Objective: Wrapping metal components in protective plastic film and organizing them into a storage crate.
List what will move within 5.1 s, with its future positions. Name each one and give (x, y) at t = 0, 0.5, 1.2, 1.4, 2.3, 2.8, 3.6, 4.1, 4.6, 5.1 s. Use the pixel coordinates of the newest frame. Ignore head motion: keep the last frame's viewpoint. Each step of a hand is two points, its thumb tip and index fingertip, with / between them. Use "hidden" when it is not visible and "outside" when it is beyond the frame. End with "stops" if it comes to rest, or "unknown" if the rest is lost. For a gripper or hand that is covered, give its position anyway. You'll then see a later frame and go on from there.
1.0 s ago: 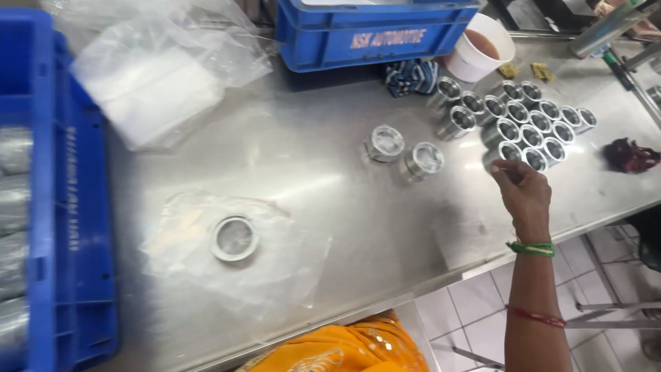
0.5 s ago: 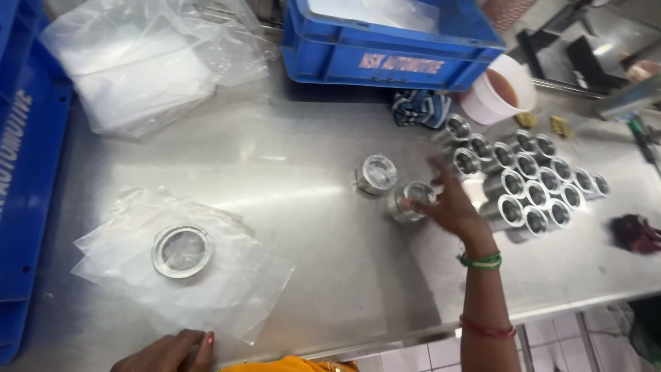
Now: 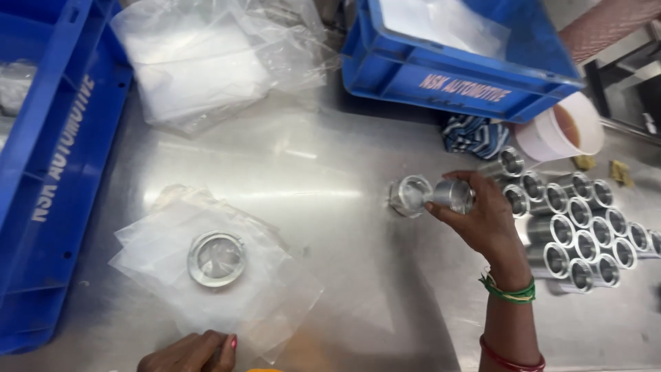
plastic-wrapped metal sleeve: (451, 196) (410, 147) (395, 141) stops
plastic-wrapped metal sleeve: (409, 196) (396, 156) (378, 133) stops
bare metal sleeve: (506, 163) (506, 163) (510, 168) (517, 162) (390, 229) (358, 280) (301, 316) (306, 324) stops
bare metal sleeve: (513, 200) (513, 200) (508, 207) (509, 202) (412, 272) (422, 281) stops
bare metal sleeve: (530, 187) (530, 187) hidden hidden (434, 226) (441, 243) stops
bare metal sleeve: (552, 199) (552, 199) hidden hidden (464, 221) (465, 233) stops
left hand: (229, 331)/(220, 336) (239, 333)/(233, 339) (244, 333)/(236, 334) (240, 334)/(233, 338) (263, 326)/(260, 304) (272, 330)/(260, 324) (270, 306)/(258, 303) (267, 312)/(264, 294) (267, 314)/(264, 297) (272, 322)/(290, 291)
right hand: (426, 209)/(447, 178) (387, 171)/(411, 118) (533, 173)/(571, 176) (527, 170)/(556, 167) (400, 217)/(413, 185) (327, 296)/(338, 251) (280, 329)/(328, 285) (287, 367)/(306, 293) (288, 366)/(312, 297) (293, 360)/(327, 296)

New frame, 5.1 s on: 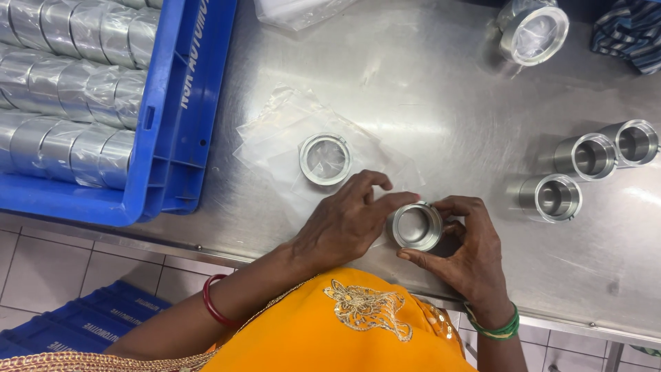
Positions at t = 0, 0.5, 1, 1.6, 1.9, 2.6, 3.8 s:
left hand: (384, 218)/(405, 191) (390, 221)/(423, 195) (386, 223)/(420, 196) (386, 223)/(422, 193) (387, 224)/(419, 194) (386, 220)/(410, 193) (419, 237)/(402, 213)
right hand: (402, 255)/(440, 202) (401, 258)/(432, 196) (411, 253)/(446, 208) (410, 252)/(441, 201) (409, 253)/(438, 197) (406, 253)/(435, 196) (407, 250)/(436, 219)

